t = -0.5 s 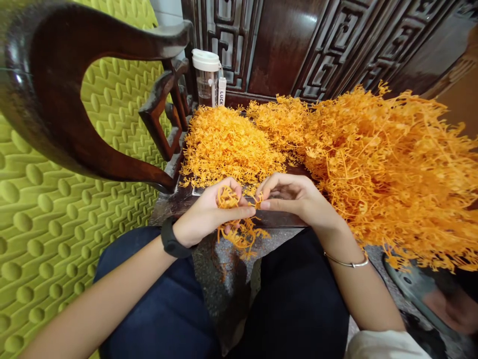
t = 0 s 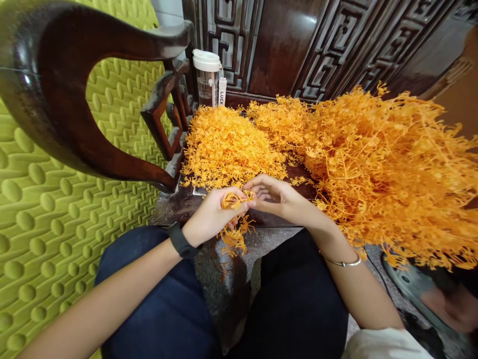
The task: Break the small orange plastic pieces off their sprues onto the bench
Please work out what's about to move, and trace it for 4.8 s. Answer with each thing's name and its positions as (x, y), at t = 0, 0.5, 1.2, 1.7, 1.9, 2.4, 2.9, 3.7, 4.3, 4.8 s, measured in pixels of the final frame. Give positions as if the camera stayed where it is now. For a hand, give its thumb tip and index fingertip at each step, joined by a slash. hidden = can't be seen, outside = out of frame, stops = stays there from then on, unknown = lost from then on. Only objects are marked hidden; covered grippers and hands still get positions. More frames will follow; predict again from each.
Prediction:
orange plastic branching sprue: (235, 221) (240, 224) (242, 236) (243, 222) (244, 220) (246, 219) (246, 229) (232, 225) (232, 233) (235, 233)
small orange plastic piece: (251, 196) (251, 197) (268, 191) hidden hidden hidden hidden hidden hidden hidden
small orange plastic piece: hidden hidden hidden hidden hidden hidden hidden (256, 187) (250, 196) (255, 199)
left hand: (255, 204)/(248, 207) (257, 210)/(251, 211) (264, 224)/(272, 210) (260, 208)/(260, 189) (248, 188)/(253, 185) (248, 184)/(259, 191) (252, 188)/(258, 195) (262, 204)/(253, 192) (252, 211)/(248, 196) (256, 203)/(246, 202)
right hand: (249, 207)/(244, 193) (249, 202)/(258, 203) (268, 202)/(270, 202) (284, 162)/(291, 156) (283, 167)/(287, 150) (266, 184)/(260, 185) (245, 218)/(239, 211) (265, 185)/(265, 185) (255, 208)/(254, 194) (251, 210)/(248, 199)

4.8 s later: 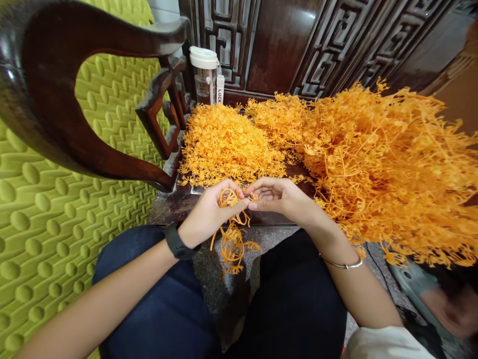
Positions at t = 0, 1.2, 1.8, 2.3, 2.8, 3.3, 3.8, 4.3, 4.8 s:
orange plastic branching sprue: (232, 231) (238, 241) (246, 211) (248, 225) (241, 224) (223, 232) (221, 236) (222, 238) (211, 246)
small orange plastic piece: (252, 197) (308, 148) hidden hidden hidden hidden hidden hidden hidden
small orange plastic piece: hidden hidden hidden hidden hidden (256, 198) (257, 196) (258, 188) (309, 150)
left hand: (254, 201)/(244, 201) (250, 198)/(255, 189) (233, 173)/(255, 179) (243, 189)/(257, 183) (249, 193)/(247, 201) (258, 208)/(251, 207) (254, 205)/(256, 201) (252, 196)/(256, 189) (235, 204)/(245, 181)
right hand: (248, 208)/(246, 198) (314, 149)/(321, 149) (276, 174)/(277, 154) (238, 244)/(234, 220) (256, 192)/(261, 192) (255, 196)/(260, 199) (260, 190)/(266, 193) (263, 181)/(264, 190) (310, 149)/(318, 151)

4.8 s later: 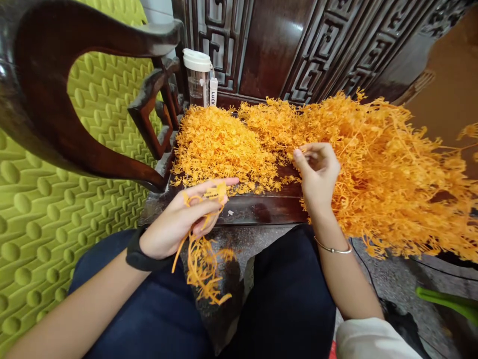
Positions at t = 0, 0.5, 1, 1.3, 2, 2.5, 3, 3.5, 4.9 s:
orange plastic branching sprue: (205, 244) (222, 231) (221, 230) (223, 229) (214, 238) (211, 255) (213, 244) (212, 232) (223, 206)
small orange plastic piece: hidden hidden (236, 198) (243, 196) (244, 199) (263, 184) (265, 168) hidden hidden
left hand: (228, 203)/(237, 182) (231, 188)/(240, 199) (229, 186)/(235, 203) (248, 209)/(238, 207) (244, 212)/(250, 215) (250, 235)/(266, 205) (247, 222)/(256, 215) (234, 200)/(241, 202) (197, 166)/(230, 166)
right hand: (298, 152)/(305, 154) (281, 161)/(286, 154) (232, 209)/(233, 204) (237, 204)/(247, 203) (243, 201)/(246, 204) (262, 183)/(267, 191) (272, 162)/(265, 166) (275, 157)/(269, 164) (245, 209)/(247, 219)

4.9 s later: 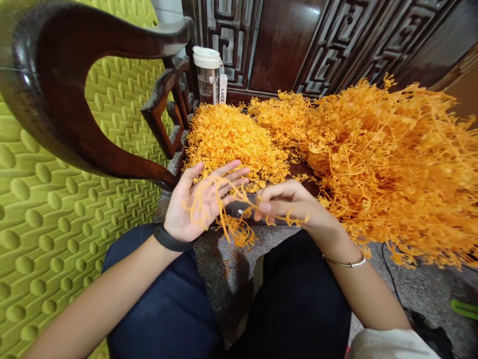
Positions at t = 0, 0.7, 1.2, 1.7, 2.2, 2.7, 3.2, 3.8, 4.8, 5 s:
orange plastic branching sprue: (233, 205) (260, 223) (229, 228) (241, 228) (233, 196) (228, 191) (226, 192) (232, 208) (242, 220) (241, 217)
small orange plastic piece: hidden hidden hidden hidden hidden hidden hidden (257, 184) (274, 168) hidden
left hand: (207, 164)/(239, 163) (229, 177)/(277, 219) (238, 186)/(261, 185) (265, 222)/(259, 229) (264, 180)/(258, 190) (248, 177)/(252, 173) (248, 176)/(240, 174) (258, 191)/(251, 200) (260, 220)/(278, 203) (261, 217)/(274, 205)
right hand: (256, 209)/(258, 219) (275, 246)/(268, 243) (257, 264)/(260, 263) unknown

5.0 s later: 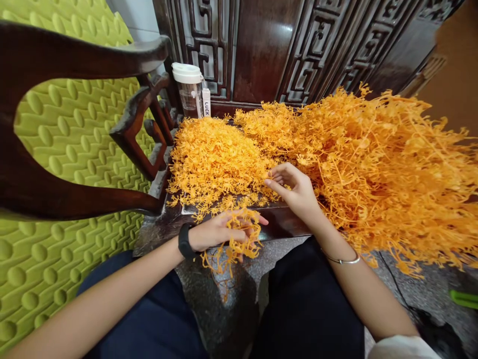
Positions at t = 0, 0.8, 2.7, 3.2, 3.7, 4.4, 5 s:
orange plastic branching sprue: (234, 242) (226, 234) (224, 221) (228, 223) (235, 259) (228, 240) (222, 228)
small orange plastic piece: hidden hidden (251, 197) (254, 196) (277, 176) hidden hidden
left hand: (255, 241)/(268, 225) (255, 223)/(256, 225) (246, 201)/(252, 183) (248, 207)/(242, 181) (255, 232)/(262, 199) (254, 220)/(260, 221) (248, 213)/(250, 218)
right hand: (264, 182)/(270, 177) (246, 213)/(243, 203) (253, 191)/(253, 198) (256, 188)/(254, 192) (271, 176)/(273, 185) (272, 174)/(279, 158) (247, 225)/(246, 215)

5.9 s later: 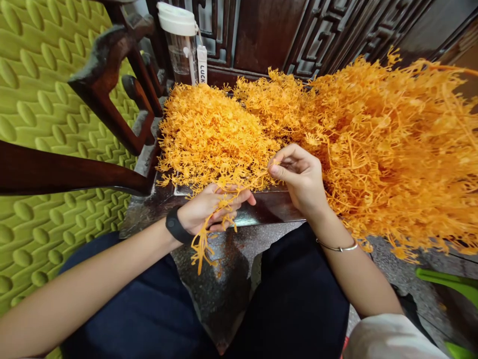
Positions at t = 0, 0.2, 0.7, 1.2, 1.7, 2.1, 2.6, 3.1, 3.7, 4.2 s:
orange plastic branching sprue: (214, 219) (216, 220) (217, 223) (215, 221) (213, 225) (212, 223) (225, 212) (223, 214) (219, 212) (221, 217)
left hand: (253, 193)/(253, 205) (255, 203)/(251, 209) (252, 211)/(249, 221) (250, 210)/(246, 222) (247, 209)/(236, 212) (244, 196)/(241, 207) (243, 195)/(242, 195) (243, 197)/(240, 197) (240, 191)/(233, 189) (247, 200)/(245, 202)
right hand: (265, 168)/(275, 168) (283, 152)/(292, 157) (268, 156)/(269, 149) (264, 161)/(267, 145) (246, 222)/(244, 210) (249, 212)/(244, 208) (245, 198)/(242, 183) (244, 195)/(239, 183) (244, 191)/(241, 186) (244, 195)/(248, 194)

